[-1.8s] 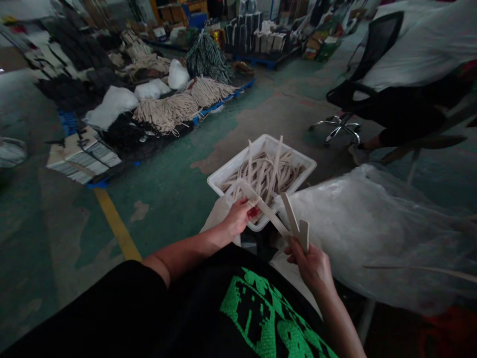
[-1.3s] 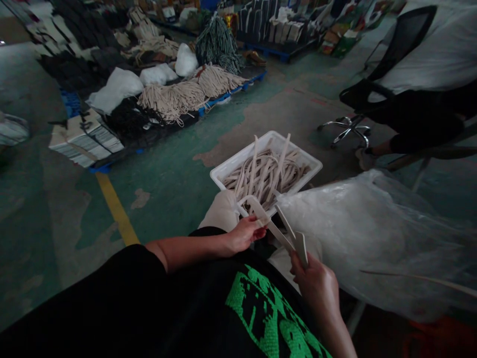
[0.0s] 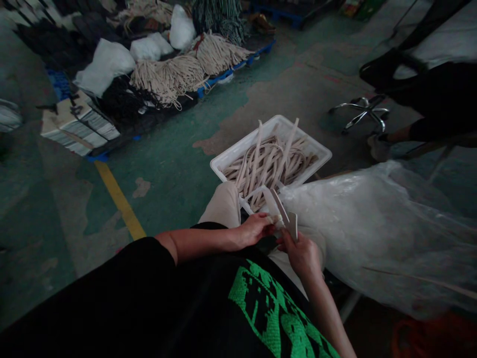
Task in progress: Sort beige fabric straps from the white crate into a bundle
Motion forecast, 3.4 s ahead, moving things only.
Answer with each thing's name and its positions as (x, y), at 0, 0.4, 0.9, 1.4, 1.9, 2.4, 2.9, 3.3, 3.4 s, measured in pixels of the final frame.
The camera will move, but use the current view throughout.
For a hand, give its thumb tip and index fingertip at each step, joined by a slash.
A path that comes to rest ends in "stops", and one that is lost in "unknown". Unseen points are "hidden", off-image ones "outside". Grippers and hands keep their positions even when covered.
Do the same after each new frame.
bunch of beige straps: (289, 222) (296, 226) (296, 226) (299, 227) (302, 225) (278, 247) (444, 351) (378, 237) (371, 232)
beige fabric strap: (273, 211) (277, 212) (279, 212) (282, 217) (286, 220) (282, 218) (283, 243) (275, 273) (282, 278)
clear plastic sleeve: (261, 195) (269, 198) (274, 201) (277, 209) (283, 215) (282, 215) (307, 273) (277, 281) (283, 287)
left hand: (279, 217)/(273, 218) (280, 212)/(274, 212) (285, 216)/(279, 214) (285, 219)/(279, 214) (290, 228)/(284, 221) (282, 225)/(284, 218) unknown
right hand: (284, 232)/(282, 245) (286, 230)/(283, 244) (290, 234)/(286, 247) (291, 235)/(286, 244) (294, 231)/(288, 240) (288, 242)/(281, 233) (399, 328)/(370, 322) (343, 235)/(317, 219) (337, 233)/(313, 222)

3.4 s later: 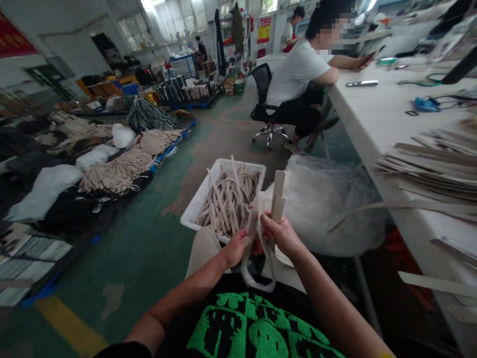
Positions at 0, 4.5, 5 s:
bunch of beige straps: (278, 204) hidden (289, 251)
beige fabric strap: (257, 278) (242, 184) hidden
clear plastic sleeve: (261, 285) (243, 199) hidden
left hand: (256, 234)/(261, 235) (242, 197)/(243, 198) (240, 214)/(238, 215)

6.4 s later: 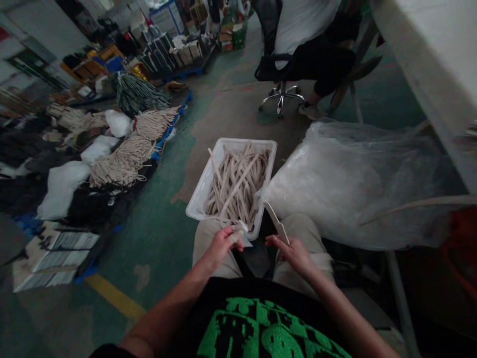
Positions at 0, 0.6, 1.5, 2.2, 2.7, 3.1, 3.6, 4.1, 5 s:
bunch of beige straps: (278, 225) (277, 204) (265, 280) (264, 265) (278, 265) (268, 262) (274, 259) (267, 251) (265, 250)
beige fabric strap: hidden hidden (249, 257) (250, 245) (241, 250) (238, 250) (245, 251) (243, 241) (256, 273)
clear plastic sleeve: (244, 234) (263, 243) (234, 231) (228, 233) (206, 226) (212, 223) (218, 232) (226, 233) (244, 246)
left hand: (240, 231)/(241, 232) (271, 275)/(270, 280) (230, 223)/(233, 226) (230, 238)/(236, 231) (222, 237)/(223, 238) (227, 243)/(228, 242) (230, 239)/(230, 238) (243, 248)/(246, 243) (247, 259)/(251, 260)
right hand: (272, 236)/(269, 246) (265, 222)/(265, 226) (262, 297)/(273, 316) (260, 279)/(267, 297) (265, 273)/(267, 280) (255, 269)/(264, 284) (260, 260)/(266, 274) (260, 255)/(265, 268) (258, 253)/(251, 245)

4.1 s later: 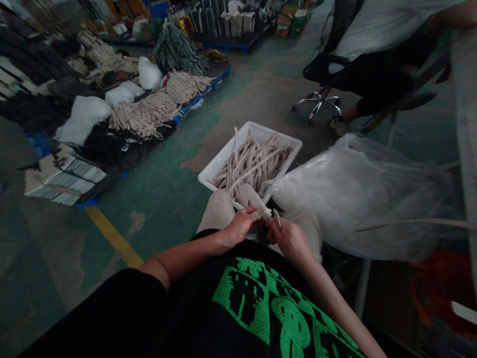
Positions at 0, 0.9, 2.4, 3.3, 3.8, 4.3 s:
bunch of beige straps: (277, 220) (278, 217) (282, 213) (300, 224) (303, 224) (306, 225)
beige fabric strap: (259, 206) (265, 231) (276, 209) (266, 136) (256, 161) hidden
clear plastic sleeve: (248, 195) (260, 209) (274, 228) (268, 143) (255, 164) hidden
left hand: (262, 208)/(260, 209) (264, 216)/(263, 222) (276, 188)/(279, 190) (260, 110)/(263, 108) (254, 165)/(257, 161) (258, 195)/(255, 194)
right hand: (271, 221)/(270, 233) (271, 217)/(265, 211) (272, 212)/(274, 222) (296, 219)/(289, 217) (299, 218)/(292, 217) (302, 218)/(295, 219)

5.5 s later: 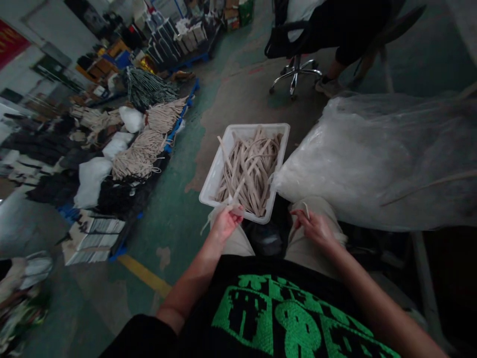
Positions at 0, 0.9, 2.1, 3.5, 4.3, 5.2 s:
bunch of beige straps: (306, 211) (277, 233) (265, 203) (262, 200) (304, 242) (282, 226)
beige fabric strap: hidden hidden hidden (257, 188) (266, 230) (263, 220)
clear plastic sleeve: (220, 210) (261, 222) (254, 220) (264, 229) (240, 208) (245, 210)
left hand: (233, 205)/(235, 207) (252, 208)/(253, 211) (260, 228)/(261, 225) (289, 243)/(284, 242) (234, 198)/(239, 203) (255, 212)/(259, 213)
right hand: (294, 210)/(289, 217) (262, 250)/(275, 249) (249, 215)/(263, 221) (263, 214)/(261, 216) (282, 247)/(292, 251) (273, 229)/(281, 238)

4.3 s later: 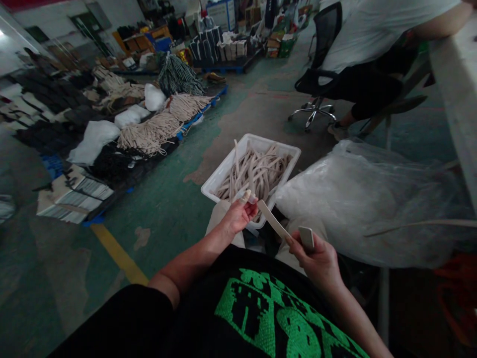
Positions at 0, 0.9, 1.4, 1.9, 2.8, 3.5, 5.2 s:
bunch of beige straps: (306, 239) (285, 226) hidden hidden (287, 219) (295, 227) (358, 264)
beige fabric strap: (274, 223) (269, 217) (267, 210) (270, 212) (274, 212) (271, 208) (244, 224)
clear plastic sleeve: (251, 202) (255, 204) (246, 189) (252, 196) (267, 207) (260, 196) (266, 256)
left hand: (249, 191)/(251, 197) (265, 207)/(266, 211) (267, 204)/(264, 202) (270, 204)/(269, 203) (271, 207)/(273, 209) (273, 205)/(281, 212) (243, 176)/(245, 175)
right hand: (287, 238)/(292, 245) (277, 226)/(280, 237) unknown

